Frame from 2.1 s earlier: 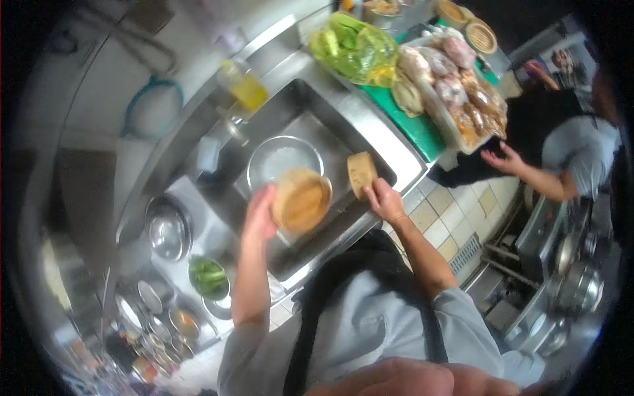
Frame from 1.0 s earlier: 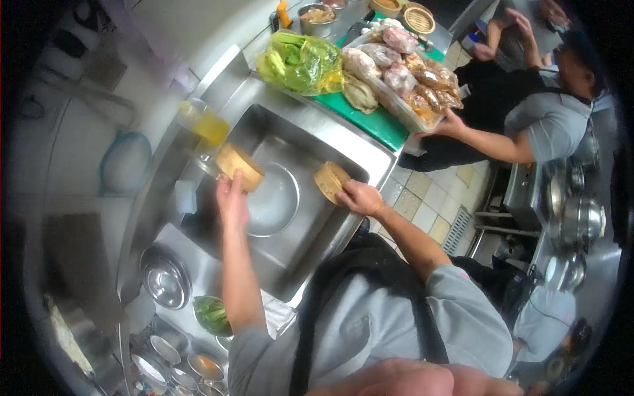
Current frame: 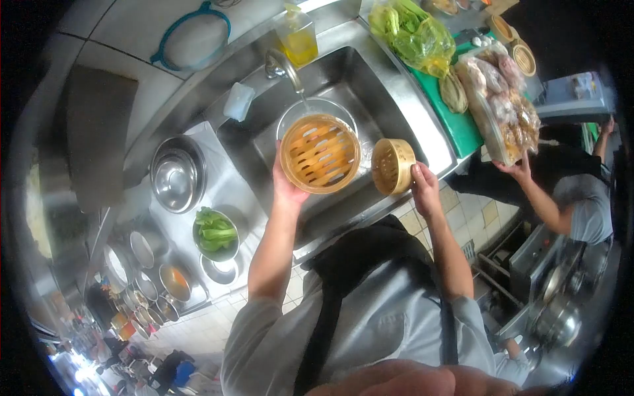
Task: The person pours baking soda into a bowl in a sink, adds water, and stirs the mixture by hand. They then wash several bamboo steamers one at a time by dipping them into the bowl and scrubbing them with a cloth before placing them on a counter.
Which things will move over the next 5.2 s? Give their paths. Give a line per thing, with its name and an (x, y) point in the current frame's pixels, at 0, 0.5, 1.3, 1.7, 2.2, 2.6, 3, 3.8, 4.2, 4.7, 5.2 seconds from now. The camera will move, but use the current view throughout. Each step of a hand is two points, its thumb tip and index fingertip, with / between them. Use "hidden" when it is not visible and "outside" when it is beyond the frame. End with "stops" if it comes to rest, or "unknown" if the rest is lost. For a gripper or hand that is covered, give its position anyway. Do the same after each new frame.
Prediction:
small bamboo steamer: (320, 153) (300, 169) (294, 186) (311, 200) (324, 197) (358, 168) (368, 170) (360, 174) (391, 140) (363, 134) (357, 116)
small bamboo steamer: (393, 166) (395, 155) (442, 156) (439, 158) stops
steel mixing bowl: (315, 119) (315, 119) (315, 119) (315, 119) (315, 119) (315, 119) (315, 119) (315, 119) (315, 119) (314, 128) (316, 137)
left hand: (276, 144)/(304, 133) (259, 166)/(281, 151) (256, 185)/(275, 166) (273, 212)/(288, 187) (286, 200)/(298, 184) (320, 158)/(328, 158) (257, 123)/(247, 125) (277, 163)/(285, 163) (267, 139)/(290, 141) (311, 82)/(310, 99) (309, 90)/(310, 105)
right hand: (415, 166)/(406, 162) (404, 172)/(404, 166) (442, 185)/(440, 176) (441, 185)/(438, 176) (433, 174)/(428, 159) (377, 169)/(371, 154) (387, 169)/(384, 150) (379, 169)/(375, 152) (408, 144)/(404, 135) (382, 134)/(382, 124) (371, 119)/(372, 114)

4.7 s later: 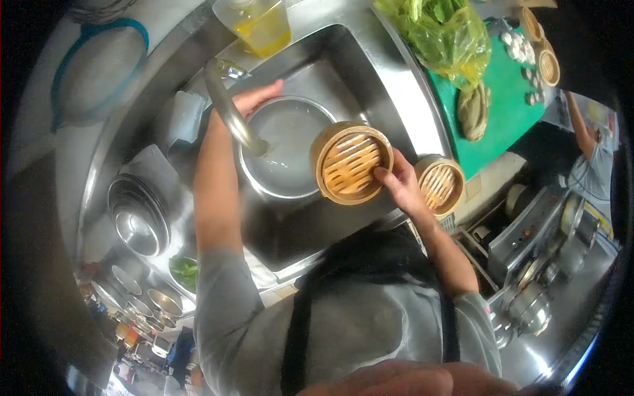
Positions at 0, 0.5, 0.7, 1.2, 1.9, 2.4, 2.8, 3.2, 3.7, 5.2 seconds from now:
small bamboo steamer: (352, 163) (345, 127) (336, 125) (325, 142) (308, 180) (283, 189) (243, 209) (245, 218) (231, 226) (281, 152)
steel mixing bowl: (287, 147) (290, 148) (291, 155) (290, 163) (298, 203) (304, 201) stops
light blue scrubbing cloth: (187, 117) (187, 117) (187, 117) (187, 117) (187, 117) (187, 117) (187, 117) (187, 117) (187, 117) (300, 104)
left hand: (281, 85)/(280, 98) (279, 88)/(282, 99) (287, 103)/(294, 116) (277, 119)/(288, 132) (259, 167)/(277, 174) (249, 208)/(229, 181) (223, 210)/(202, 187) (228, 210)/(213, 183) (211, 225)/(198, 200) (277, 132)/(261, 109)
right hand: (377, 170)/(377, 146) (363, 137)/(364, 122) (356, 135)/(357, 122) (338, 133)/(339, 118) (320, 168)/(318, 149) (296, 178)/(290, 145) (263, 188)/(248, 162) (252, 192)/(241, 179) (228, 141)/(219, 133) (298, 116)/(300, 101)

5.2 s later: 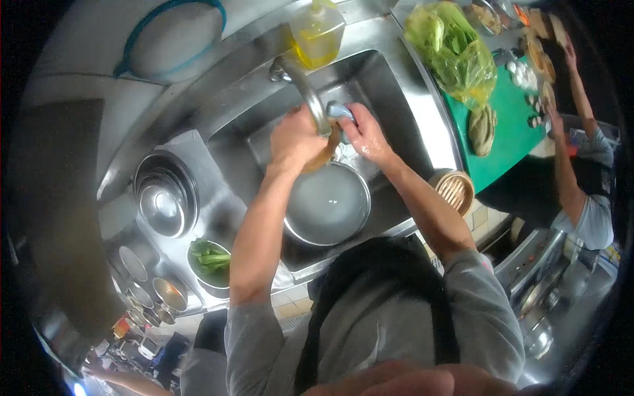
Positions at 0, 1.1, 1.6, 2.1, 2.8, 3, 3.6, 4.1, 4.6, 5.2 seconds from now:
small bamboo steamer: (323, 148) (334, 114) (326, 106) (327, 113) (326, 118) (329, 113) (345, 114) (340, 109) (343, 107) (293, 131)
light blue scrubbing cloth: (340, 112) (355, 106) (337, 113) (348, 115) (355, 134) (355, 142) (345, 157) (351, 126) (386, 24) (386, 24)
left hand: (323, 130)/(309, 110) (332, 114)/(318, 87) (327, 118)/(314, 90) (322, 125)/(311, 95) (314, 115)/(297, 105) (318, 108)/(301, 104) (320, 93)/(326, 101) (321, 93)/(331, 99) (331, 98)/(337, 104) (256, 134)/(275, 122)
right hand: (340, 120)/(341, 109) (362, 113)/(361, 96) (348, 115)/(343, 101) (352, 116)/(348, 103) (362, 129)/(357, 121) (363, 136)/(359, 129) (349, 150)/(344, 144) (352, 118)/(345, 108) (376, 65)/(387, 45) (300, 117)/(299, 93)

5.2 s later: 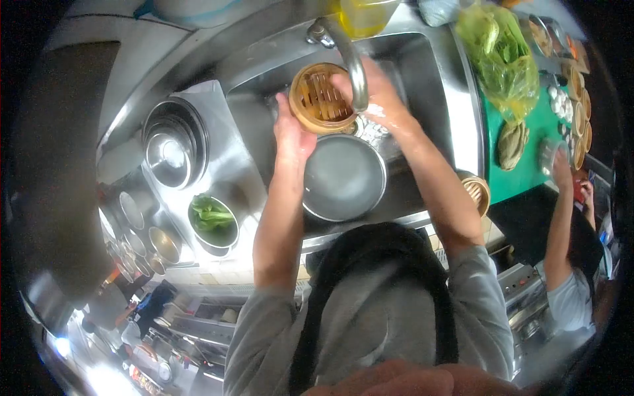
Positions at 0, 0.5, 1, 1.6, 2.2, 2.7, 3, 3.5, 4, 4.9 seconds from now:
small bamboo steamer: (323, 98) (370, 94) (389, 101) (387, 110) (381, 119) (415, 166) (430, 180) (521, 187) stops
small bamboo steamer: hidden hidden hidden hidden hidden hidden hidden (590, 197) (590, 197) (417, 117)
left hand: (282, 95)/(304, 85) (328, 77)/(338, 72) (361, 86)/(370, 71) (377, 114)/(393, 102) (363, 106)/(369, 84) (383, 175)/(376, 155) (333, 182)/(325, 159) (367, 186)/(363, 168) (490, 174)/(483, 134) (409, 149)/(410, 111)
right hand: (334, 85)/(337, 60) (402, 106)/(404, 91) (398, 127)/(405, 103) (381, 128)/(395, 100) (403, 144)/(416, 113) (447, 166)/(451, 143) (461, 176)/(464, 155) (523, 204)/(521, 195) (520, 211)/(515, 206) (496, 217)/(492, 210)

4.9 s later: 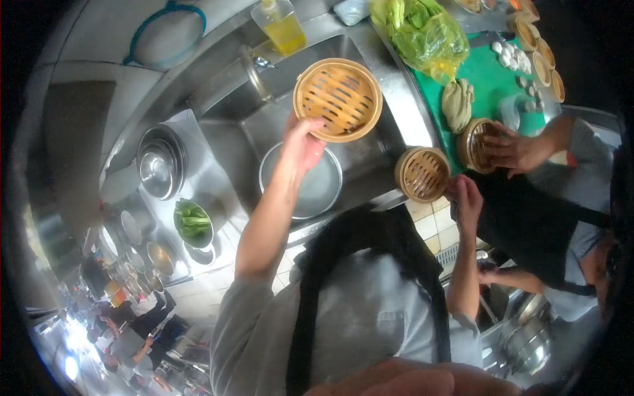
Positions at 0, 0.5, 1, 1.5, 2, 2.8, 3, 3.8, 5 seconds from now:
small bamboo steamer: (338, 100) (335, 124) (344, 135) (344, 142) (332, 137) (334, 143) (333, 145) (334, 154) (318, 106)
left hand: (318, 120)/(320, 93) (297, 135)/(318, 120) (314, 161)/(329, 131) (322, 179)/(299, 124) (295, 168)/(311, 139) (290, 169)/(305, 138) (289, 173)/(307, 136) (287, 171)/(314, 136) (297, 113)/(292, 95)
right hand: (461, 182)/(457, 177) (454, 186)/(450, 180) (452, 191)/(447, 185) (446, 184)/(443, 178) (441, 187)/(438, 179) (439, 186)/(435, 179) (439, 185)/(436, 178) (442, 187)/(439, 179) (390, 161)/(391, 148)

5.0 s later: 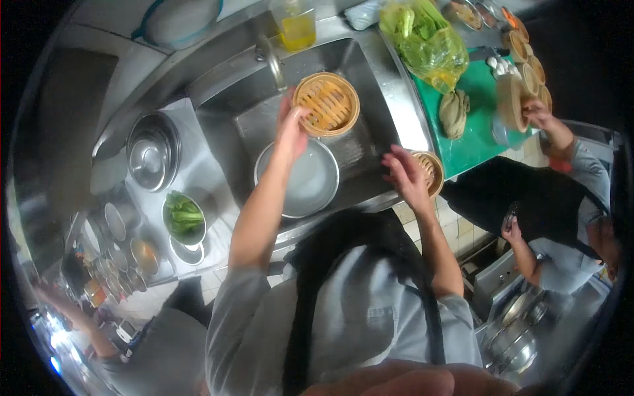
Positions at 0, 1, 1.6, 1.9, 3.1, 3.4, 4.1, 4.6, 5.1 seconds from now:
small bamboo steamer: (326, 104) (331, 94) (408, 110) (411, 113) (475, 113) stops
small bamboo steamer: (512, 102) (512, 102) (512, 102) (512, 102) (512, 102) (512, 102) (512, 102) (421, 120) (419, 108)
left hand: (305, 109)/(299, 91) (314, 83)/(315, 82) (404, 91)/(404, 90) (407, 96)/(405, 95) (380, 102)/(379, 106) (360, 120)/(348, 119) (304, 84)/(302, 83) (396, 113)/(380, 106) (382, 97)/(371, 79)
right hand: (393, 161)/(392, 150) (370, 151)/(382, 118) (443, 159)/(448, 147) (449, 141)/(452, 132) (462, 186)/(461, 177) (467, 177)/(469, 168) (459, 180)/(458, 171) (452, 174)/(451, 166) (452, 179)/(451, 170)

